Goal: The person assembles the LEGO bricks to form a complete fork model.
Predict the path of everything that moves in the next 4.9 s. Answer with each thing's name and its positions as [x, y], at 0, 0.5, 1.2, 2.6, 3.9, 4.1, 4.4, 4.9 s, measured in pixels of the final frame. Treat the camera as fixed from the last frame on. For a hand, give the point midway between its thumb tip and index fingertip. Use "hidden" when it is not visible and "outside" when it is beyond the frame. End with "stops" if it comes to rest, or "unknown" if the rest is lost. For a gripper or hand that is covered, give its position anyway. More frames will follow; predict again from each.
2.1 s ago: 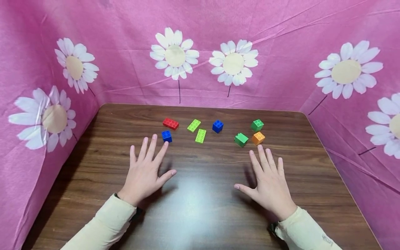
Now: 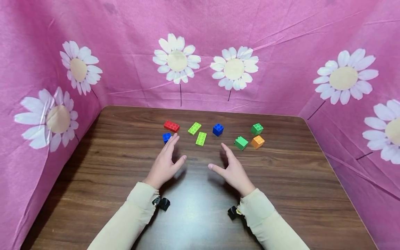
left hand: [185, 147] [187, 144] [191, 142] [195, 130] stops
right hand: [220, 155] [214, 154] [210, 148] [205, 138] [205, 139] [205, 140] [206, 141] [209, 142]

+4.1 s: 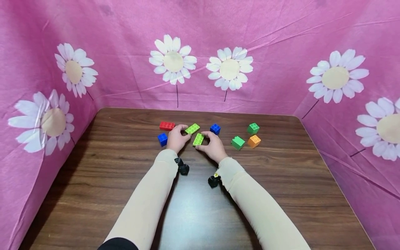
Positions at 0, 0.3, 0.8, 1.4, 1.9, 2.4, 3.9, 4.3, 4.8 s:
lime green flat LEGO plate: [192, 129] [193, 129] [193, 131] [193, 135] [193, 139] [192, 140] [194, 156] [195, 160] [196, 164]
lime green flat LEGO plate: [198, 140] [200, 140] [202, 142] [204, 145] [207, 147] [210, 149] [217, 157] [219, 162] [225, 168]
left hand: [193, 131] [193, 131] [193, 133] [192, 137] [191, 141] [191, 144] [191, 159] [191, 163] [192, 168]
right hand: [202, 140] [203, 141] [207, 142] [209, 145] [212, 147] [214, 150] [222, 159] [224, 163] [229, 169]

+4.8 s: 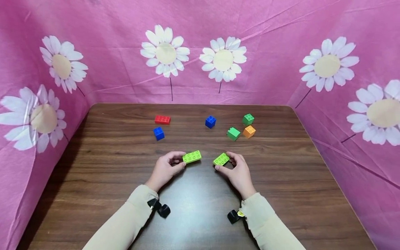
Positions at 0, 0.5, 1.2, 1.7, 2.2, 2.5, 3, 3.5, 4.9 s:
lime green flat LEGO plate: [192, 157] [191, 157] [192, 157] [192, 157] [191, 157] [191, 157] [191, 157] [191, 157] [195, 166]
left hand: [188, 161] [188, 160] [188, 161] [188, 161] [188, 161] [188, 161] [188, 161] [188, 161] [192, 169]

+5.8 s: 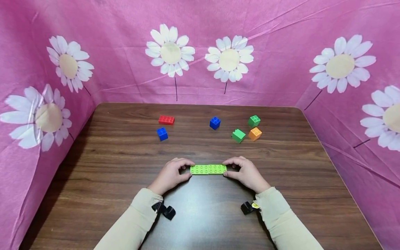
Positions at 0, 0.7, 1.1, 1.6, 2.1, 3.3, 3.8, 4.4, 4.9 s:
right hand: [227, 171] [227, 170] [227, 171] [227, 171] [227, 171] [227, 171] [227, 170] [235, 160] [246, 152]

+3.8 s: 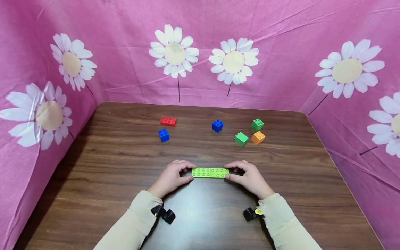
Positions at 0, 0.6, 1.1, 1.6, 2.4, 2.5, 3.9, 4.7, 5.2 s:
orange square LEGO brick: [258, 138] [258, 138] [258, 138] [258, 138] [258, 138] [258, 138] [258, 137] [258, 140] [252, 145]
right hand: [229, 173] [238, 164] [249, 156] [256, 151] [262, 143] [264, 142] [266, 136] [267, 139] [261, 145]

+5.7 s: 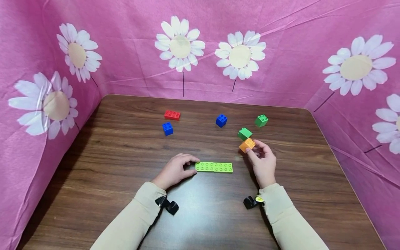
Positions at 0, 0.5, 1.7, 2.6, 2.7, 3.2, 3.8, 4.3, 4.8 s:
orange square LEGO brick: [248, 145] [235, 151] [217, 163] stops
right hand: [255, 145] [243, 152] [224, 164] [222, 165] [222, 165] [222, 165] [222, 164] [221, 167] [220, 168]

